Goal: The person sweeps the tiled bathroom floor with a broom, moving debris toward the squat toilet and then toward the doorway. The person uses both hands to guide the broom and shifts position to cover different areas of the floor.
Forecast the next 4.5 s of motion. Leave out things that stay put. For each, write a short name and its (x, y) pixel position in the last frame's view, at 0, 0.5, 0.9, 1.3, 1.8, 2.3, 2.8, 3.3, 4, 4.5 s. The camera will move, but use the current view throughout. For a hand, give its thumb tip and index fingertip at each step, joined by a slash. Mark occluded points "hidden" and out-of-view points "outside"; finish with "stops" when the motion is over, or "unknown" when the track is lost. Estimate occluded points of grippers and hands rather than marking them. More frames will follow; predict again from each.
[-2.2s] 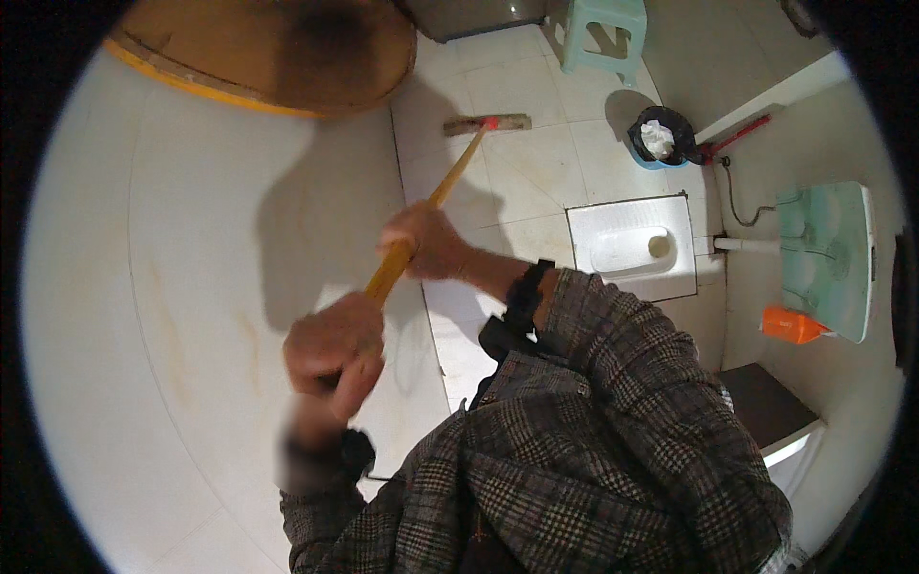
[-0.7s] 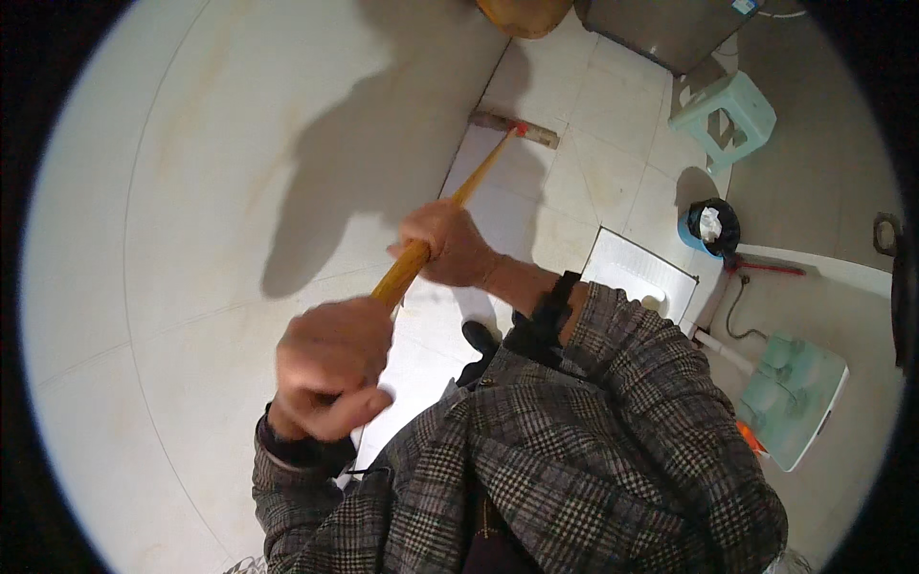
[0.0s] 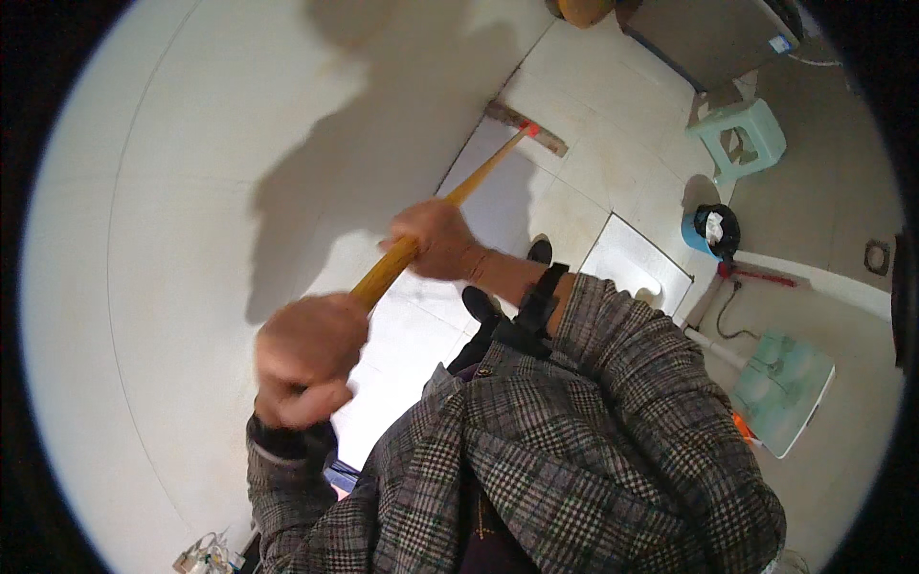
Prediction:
flat broom with yellow wooden handle: (459, 192) (432, 208) (414, 238) (409, 266) (402, 269) (411, 246) (417, 255) (410, 290) (480, 235) (557, 208)
left hand: (359, 390)/(324, 390) (322, 405)/(300, 403) (277, 470)/(269, 443) (268, 523)/(258, 474) (249, 523)/(243, 476) (247, 458)/(248, 445) (239, 500)/(239, 467) (249, 550)/(233, 513) (327, 383)/(314, 399) (425, 361)/(371, 372)
right hand: (384, 250)/(409, 246) (368, 264)/(392, 260) (344, 292)/(374, 285) (343, 318)/(370, 308) (343, 326)/(361, 313) (348, 302)/(364, 287) (345, 312)/(360, 299) (333, 340)/(349, 325) (391, 272)/(409, 268) (435, 237)/(457, 236)

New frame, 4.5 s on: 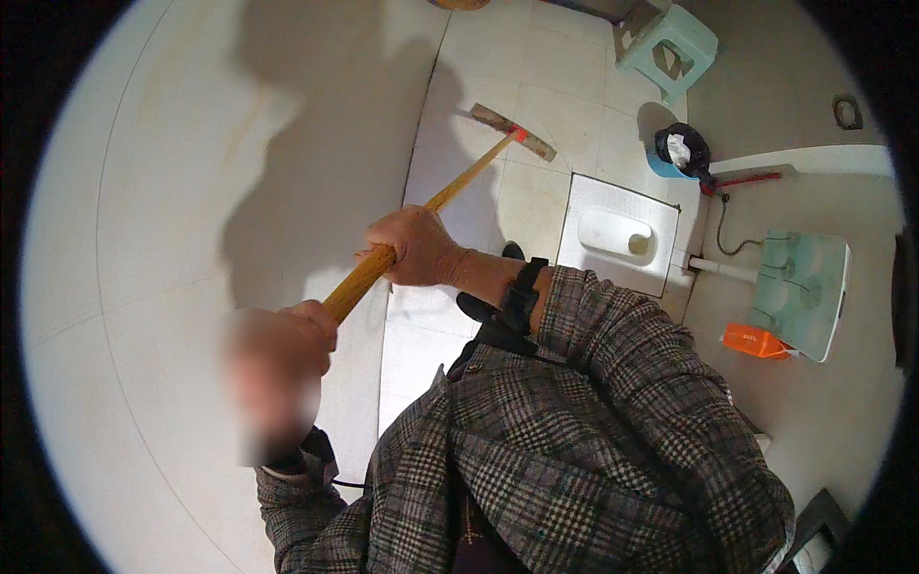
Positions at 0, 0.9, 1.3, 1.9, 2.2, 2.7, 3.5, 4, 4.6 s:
flat broom with yellow wooden handle: (439, 199) (535, 98) (586, 85) (608, 119) (593, 147) (532, 213) (585, 259) (630, 262) (652, 270)
left hand: (296, 380)/(293, 399) (430, 187)/(398, 201) (522, 131)/(490, 139) (537, 118)/(471, 143) (484, 126)/(393, 181) (368, 273)/(331, 289) (452, 389)/(399, 355) (525, 367)/(485, 328) (548, 337)/(545, 308)
right hand: (364, 266)/(383, 258) (454, 158)/(463, 151) (490, 129)/(496, 124) (484, 140)/(500, 137) (470, 160)/(478, 151) (422, 207)/(433, 203) (469, 236)/(481, 231) (527, 229)/(536, 224) (564, 234)/(576, 247)

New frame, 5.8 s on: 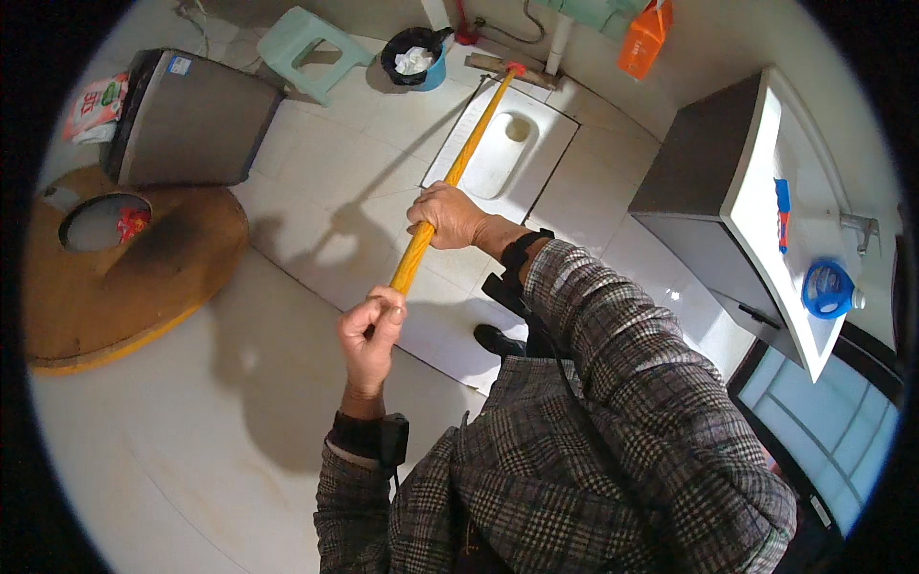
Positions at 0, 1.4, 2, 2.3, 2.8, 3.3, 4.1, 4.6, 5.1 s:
flat broom with yellow wooden handle: (457, 171) (444, 152) (386, 233) (367, 252) (345, 270) (344, 305) (333, 396) (357, 421) (394, 393)
left hand: (390, 313)/(386, 332) (377, 362)/(345, 331) (308, 388)/(309, 395) (300, 392)/(299, 402) (289, 415)/(286, 423) (287, 453)/(284, 456) (258, 543)/(265, 538) outside/(272, 557) (291, 555)/(282, 544)
right hand: (412, 235)/(423, 229) (382, 231)/(394, 222) (335, 294)/(351, 284) (331, 305)/(341, 296) (316, 320)/(330, 309) (314, 351)/(328, 341) (307, 427)/(309, 417) (313, 449)/(318, 438) (331, 427)/(331, 415)

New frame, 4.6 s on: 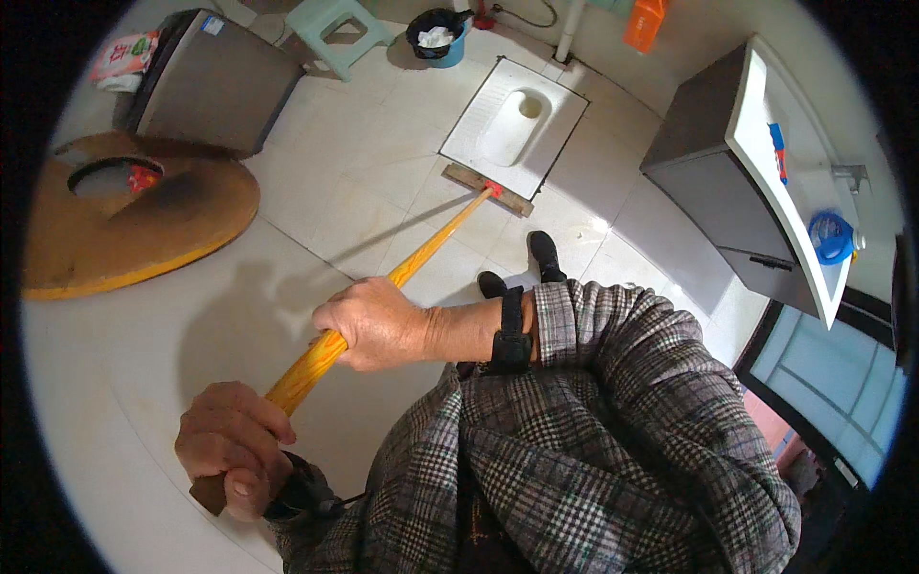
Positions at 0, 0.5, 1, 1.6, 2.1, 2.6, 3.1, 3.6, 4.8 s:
flat broom with yellow wooden handle: (405, 270) (454, 231) (551, 144) (601, 112) (603, 106) (593, 97) (594, 109) (598, 120) (569, 84)
left hand: (253, 474)/(254, 465) (288, 421)/(273, 432) (487, 254)/(462, 261) (554, 205)/(540, 198) (556, 198)/(546, 193) (542, 175)/(535, 163) (556, 204)/(539, 197) (536, 224)/(518, 209) (451, 43)/(462, 59)
right hand: (332, 346)/(340, 331) (361, 307)/(364, 290) (469, 194)/(487, 193) (518, 153)/(535, 154) (521, 151)/(539, 150) (509, 137)/(529, 139) (515, 157)/(531, 156) (518, 156)/(540, 161) (502, 84)/(513, 86)

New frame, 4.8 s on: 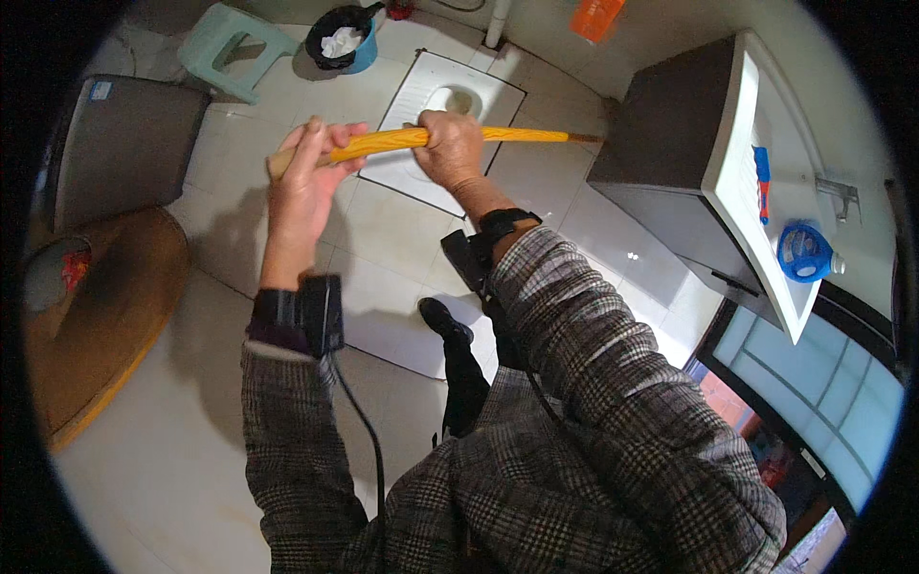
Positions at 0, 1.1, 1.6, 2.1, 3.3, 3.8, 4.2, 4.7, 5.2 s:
flat broom with yellow wooden handle: (492, 133) (521, 221) (522, 234) (506, 268) (476, 351) (470, 382) (443, 460) (428, 468) (476, 428)
left hand: (309, 124)/(331, 140) (420, 397)/(401, 414) (429, 427)/(419, 414) (378, 461)/(376, 462) (354, 514)/(340, 514) (342, 567)/(332, 547) outside outside outside
right hand: (403, 133)/(419, 133) (406, 265)/(433, 258) (400, 269)/(422, 263) (381, 306)/(401, 297) (356, 377)/(373, 367) (342, 392)/(372, 381) (321, 463)/(330, 445) (327, 486)/(327, 475) (337, 443)/(352, 432)

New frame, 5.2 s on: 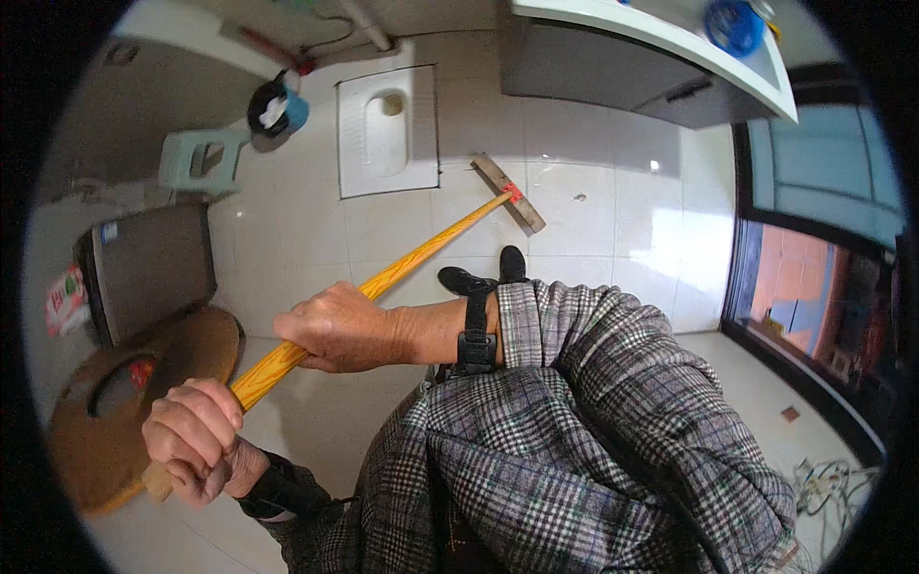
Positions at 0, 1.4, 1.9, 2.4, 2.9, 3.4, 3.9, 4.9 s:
flat broom with yellow wooden handle: (382, 281) (420, 226) (424, 225) (415, 204) (430, 179) (470, 162) (508, 177) (471, 183)
left hand: (177, 471)/(200, 468) (266, 262)/(259, 266) (262, 257)/(258, 257) (255, 246)/(249, 256) (273, 264)/(264, 257) (322, 228)/(310, 227) (371, 247)/(357, 247) (299, 330)/(284, 291)
right hand: (299, 355)/(297, 331) (352, 218)/(358, 211) (356, 209)/(365, 205) (335, 200)/(344, 194) (341, 189)/(351, 181) (393, 170)/(399, 163) (425, 176)/(428, 172) (357, 205)/(360, 203)

